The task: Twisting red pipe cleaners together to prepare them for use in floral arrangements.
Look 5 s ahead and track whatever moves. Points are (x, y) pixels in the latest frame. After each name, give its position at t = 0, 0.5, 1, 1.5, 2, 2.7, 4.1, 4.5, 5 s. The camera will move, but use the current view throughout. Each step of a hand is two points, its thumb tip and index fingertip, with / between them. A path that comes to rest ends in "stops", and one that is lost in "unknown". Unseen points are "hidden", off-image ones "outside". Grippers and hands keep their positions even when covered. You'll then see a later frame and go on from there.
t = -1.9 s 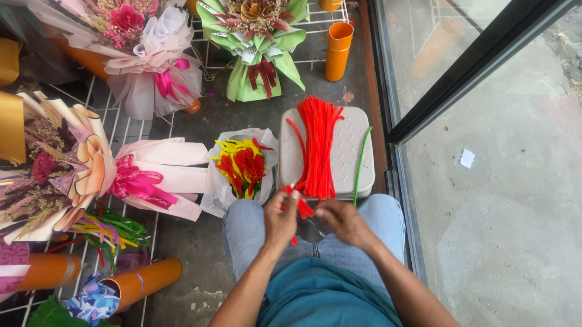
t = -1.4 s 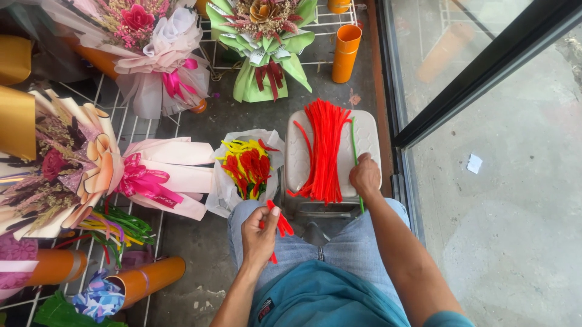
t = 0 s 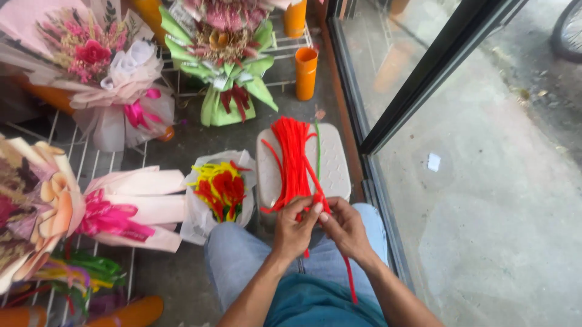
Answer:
bunch of short red pipe cleaners: (307, 218) (305, 204) (304, 203) (305, 198) (305, 204) (300, 215) (298, 235) (301, 240) (297, 230)
long red pipe cleaner: (327, 213) (341, 222) (326, 228) (316, 201) (309, 200) (297, 207) (297, 220) (297, 222) (297, 216)
left hand: (322, 205)/(323, 201) (308, 204)/(308, 204) (299, 195)/(303, 195) (302, 198)/(303, 194) (311, 206)/(311, 204) (300, 217)/(296, 225) (308, 237)/(301, 251) (270, 188)/(271, 175) (297, 201)/(298, 194)
right hand: (320, 215)/(318, 205) (321, 213)/(321, 209) (318, 215)/(308, 208) (312, 202)/(308, 201) (318, 206)/(312, 203) (302, 217)/(302, 212) (303, 223)/(303, 228) (306, 229)/(306, 231) (302, 223)/(298, 222)

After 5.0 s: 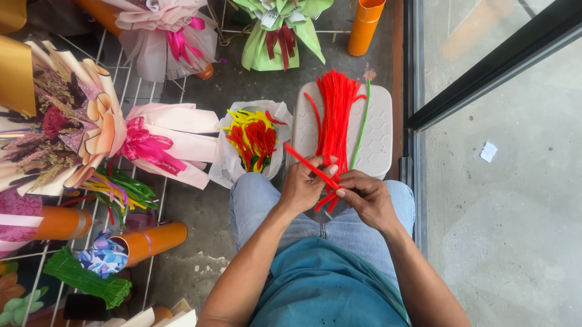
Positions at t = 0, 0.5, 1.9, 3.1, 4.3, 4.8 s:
bunch of short red pipe cleaners: (329, 197) (338, 196) (344, 186) (338, 188) (333, 183) (334, 189)
long red pipe cleaner: (332, 183) (345, 182) (348, 172) (334, 174) (332, 170) (339, 172)
left hand: (336, 167)/(337, 160) (330, 171)/(329, 167) (341, 167)/(341, 166) (341, 180)/(342, 182) (333, 170)/(338, 172) (342, 170)/(344, 172)
right hand: (336, 191)/(332, 190) (347, 190)/(343, 190) (351, 178)/(347, 178) (343, 182)/(344, 175) (366, 169)/(353, 154) (371, 174)/(356, 175)

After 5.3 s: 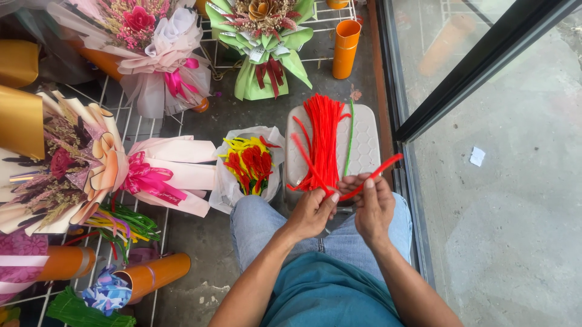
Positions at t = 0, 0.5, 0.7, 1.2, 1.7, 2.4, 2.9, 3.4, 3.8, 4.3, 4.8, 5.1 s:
bunch of short red pipe cleaners: (329, 200) (341, 215) (340, 219) (341, 194) (333, 186) (331, 185) (336, 187) (334, 189) (332, 190) (330, 192) (341, 192) (341, 200)
long red pipe cleaner: (335, 195) (343, 190) (341, 191) (360, 168) (358, 165) (340, 175) (343, 168) (355, 194) (345, 172) (354, 181) (348, 173) (345, 176)
left hand: (338, 195)/(338, 207) (347, 213)/(335, 227) (346, 218)/(336, 230) (346, 200)/(340, 213) (345, 191)/(337, 177) (328, 185)/(325, 195) (332, 188)/(329, 191) (338, 200)/(330, 214) (334, 194)/(334, 196) (337, 189)/(339, 185) (344, 191)/(339, 203) (336, 193)/(339, 199)
right hand: (372, 179)/(360, 176) (349, 164)/(336, 157) (344, 167)/(331, 159) (381, 133)/(369, 130) (342, 165)/(337, 167) (340, 180)/(341, 194) (336, 173)/(343, 173) (340, 197)/(335, 192) (343, 184)/(349, 197) (341, 186)/(338, 187) (337, 167)/(340, 177) (336, 169)/(338, 177)

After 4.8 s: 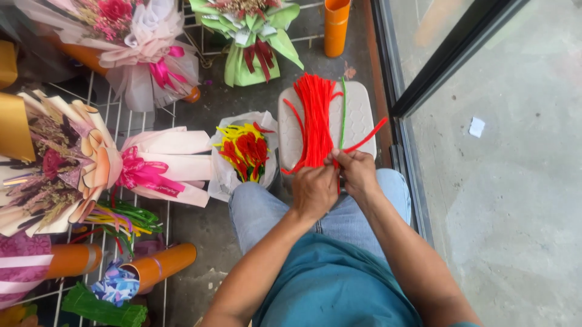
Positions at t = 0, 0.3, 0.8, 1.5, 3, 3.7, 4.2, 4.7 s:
long red pipe cleaner: (341, 153) (339, 156) (334, 160) (336, 166) (337, 160) (340, 156) (334, 161) (328, 158)
left hand: (338, 172)/(333, 183) (331, 174)/(333, 180) (325, 173)/(327, 169) (326, 180)/(328, 179) (332, 188)/(334, 191) (335, 189)/(336, 199) (334, 183)/(329, 195) (332, 173)/(330, 174)
right hand: (330, 148)/(333, 158) (329, 149)/(332, 158) (332, 175)/(331, 172) (333, 180)/(335, 179) (332, 176)/(333, 171) (334, 164)/(338, 164) (328, 167)/(332, 168) (335, 173)/(334, 167)

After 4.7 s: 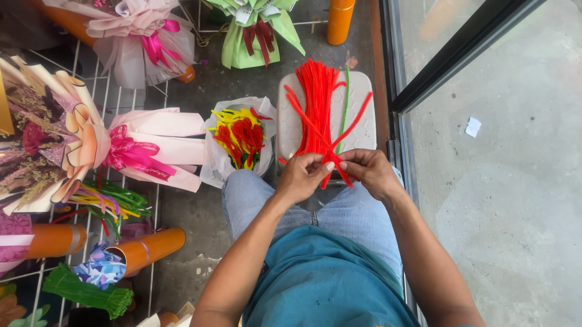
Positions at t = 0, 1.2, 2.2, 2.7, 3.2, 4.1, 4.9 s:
bunch of short red pipe cleaners: (334, 169) (335, 168) (337, 168) (339, 166) (334, 163) (331, 157) (330, 155)
left hand: (334, 166)/(331, 167) (337, 168)/(334, 158) (342, 165)/(335, 156) (337, 166)/(335, 155) (335, 160)/(330, 157) (327, 149)/(323, 153) (330, 147)/(325, 147)
right hand: (337, 166)/(335, 160) (335, 174)/(337, 168) (339, 174)/(339, 167) (336, 173)/(338, 166) (342, 171)/(344, 172) (349, 153)/(351, 148) (329, 167)/(329, 167)

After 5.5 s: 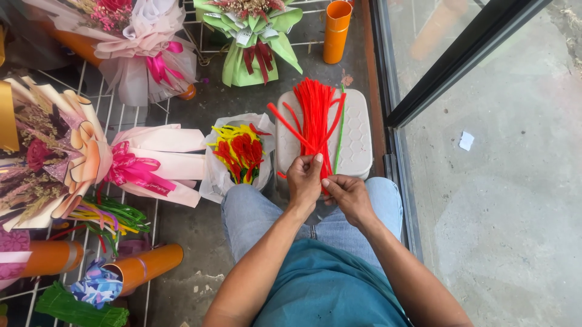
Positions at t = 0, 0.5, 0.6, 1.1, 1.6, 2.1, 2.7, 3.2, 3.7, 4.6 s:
bunch of short red pipe cleaners: (325, 171) (322, 174) (323, 174) (323, 174) (323, 172) (326, 170) (328, 170) (326, 170) (329, 169) (335, 162)
long red pipe cleaner: (318, 151) (320, 154) (322, 153) (320, 156) (320, 154) (320, 151) (321, 153) (321, 152) (323, 150) (331, 145)
left hand: (320, 154)/(320, 160) (327, 159)/(323, 161) (327, 159)/(325, 161) (323, 164)/(321, 169) (325, 157)/(325, 168) (324, 154)/(325, 161) (326, 163)/(324, 166) (328, 159)/(325, 164) (331, 167)/(326, 163) (335, 159)/(333, 157)
right hand: (323, 179)/(320, 182) (327, 179)/(326, 181) (324, 178)/(321, 182) (330, 180)/(328, 183) (333, 173)/(328, 186) (327, 172)/(322, 183) (329, 175)/(327, 180) (326, 176)/(324, 186) (333, 171)/(331, 184) (334, 164)/(326, 172)

